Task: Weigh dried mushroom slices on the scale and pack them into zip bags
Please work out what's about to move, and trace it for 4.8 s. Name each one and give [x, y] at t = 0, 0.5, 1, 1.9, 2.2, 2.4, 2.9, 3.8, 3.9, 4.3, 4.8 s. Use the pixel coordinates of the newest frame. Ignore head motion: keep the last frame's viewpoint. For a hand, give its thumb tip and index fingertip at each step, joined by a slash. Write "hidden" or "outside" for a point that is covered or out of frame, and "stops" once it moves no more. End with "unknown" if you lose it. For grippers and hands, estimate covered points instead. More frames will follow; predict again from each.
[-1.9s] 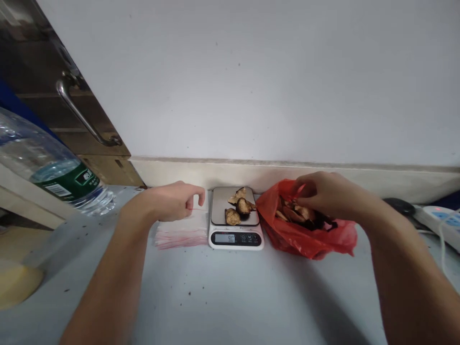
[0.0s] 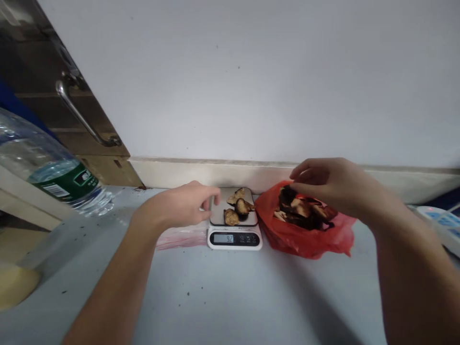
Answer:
red plastic bag of dried mushrooms: [303, 221] [312, 220] [315, 218] [309, 217] [311, 218] [309, 217] [309, 215] [305, 216] [307, 217] [310, 219] [306, 234]
left hand: [207, 213]/[214, 211] [290, 244]/[292, 242] [288, 247]/[290, 257] [300, 227]/[272, 233] [286, 222]/[272, 211] [279, 222]/[271, 191] [276, 219]/[276, 184] [273, 222]/[274, 188] [274, 224]/[276, 190] [271, 242]/[277, 254] [284, 246]/[282, 255]
right hand: [291, 185]/[288, 185] [336, 207]/[345, 197] unknown

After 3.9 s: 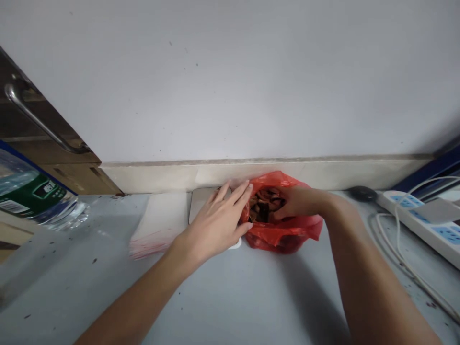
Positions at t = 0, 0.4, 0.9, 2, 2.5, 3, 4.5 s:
red plastic bag of dried mushrooms: [280, 213] [281, 215] [278, 230] [279, 226] [272, 230] [276, 224] [280, 225]
left hand: [248, 222]/[251, 188] [246, 240]/[252, 252] [259, 243]/[259, 251] [251, 223]/[253, 229] [246, 259]/[262, 234] [233, 243]/[229, 242] [173, 216]/[177, 210]
right hand: [274, 217]/[265, 200] [275, 208]/[270, 206] [307, 246]/[295, 260] [298, 233]/[285, 233] [290, 212]/[281, 215] [265, 229]/[260, 236] [220, 204]/[209, 213]

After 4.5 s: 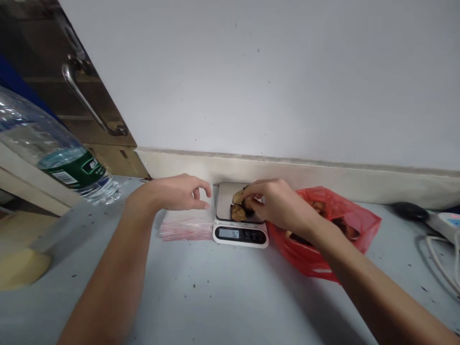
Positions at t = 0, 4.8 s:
right hand: [253, 200]/[241, 207] [319, 222]/[312, 233]

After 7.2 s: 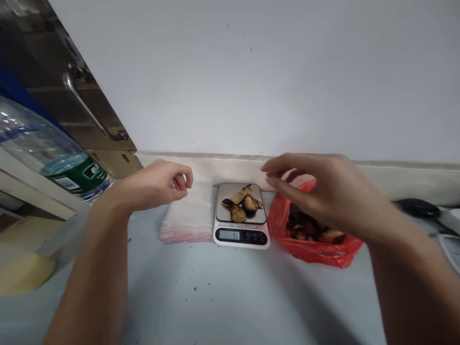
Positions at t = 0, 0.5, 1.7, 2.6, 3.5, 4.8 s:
clear zip bag: [188, 203] [190, 195] [191, 197] [211, 202] [196, 197] [241, 188]
left hand: [183, 197]/[184, 197] [202, 172]/[193, 174] [196, 209]/[196, 177] [215, 221]/[221, 191] [199, 214]/[204, 181] [227, 174]/[226, 177]
right hand: [268, 182]/[258, 182] [210, 183]/[207, 193] [251, 192]/[255, 186] [251, 205]/[246, 197] [237, 196]/[238, 205] [250, 174]/[262, 177]

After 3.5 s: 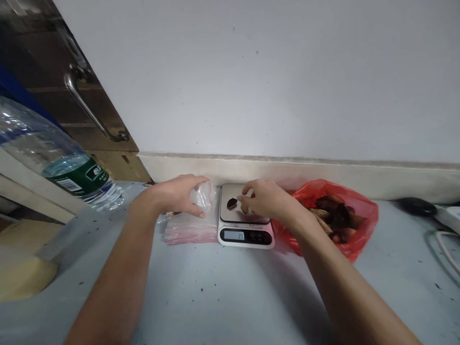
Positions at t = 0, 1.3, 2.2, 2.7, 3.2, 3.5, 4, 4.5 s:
red plastic bag of dried mushrooms: [331, 218] [331, 218] [331, 218] [331, 218] [331, 218] [331, 218] [326, 216] [315, 213]
clear zip bag: [201, 198] [250, 189] [256, 201] [252, 199] [263, 198] [427, 191] [403, 243] [403, 243]
small pile of dried mushroom slices: hidden [253, 206] [250, 211] [244, 212] [232, 205] [302, 211] [397, 219] hidden
left hand: [204, 214]/[207, 181] [234, 175]/[232, 177] [248, 178]/[242, 194] [229, 168]/[222, 181] [261, 165]/[258, 173] outside [323, 256]/[320, 246] [284, 228]/[311, 241]
right hand: [241, 197]/[243, 206] [259, 175]/[270, 178] [255, 181]/[257, 192] [273, 179]/[270, 183] [290, 199]/[284, 194] [375, 190]/[341, 200] [382, 255]/[359, 223] [363, 196]/[352, 179]

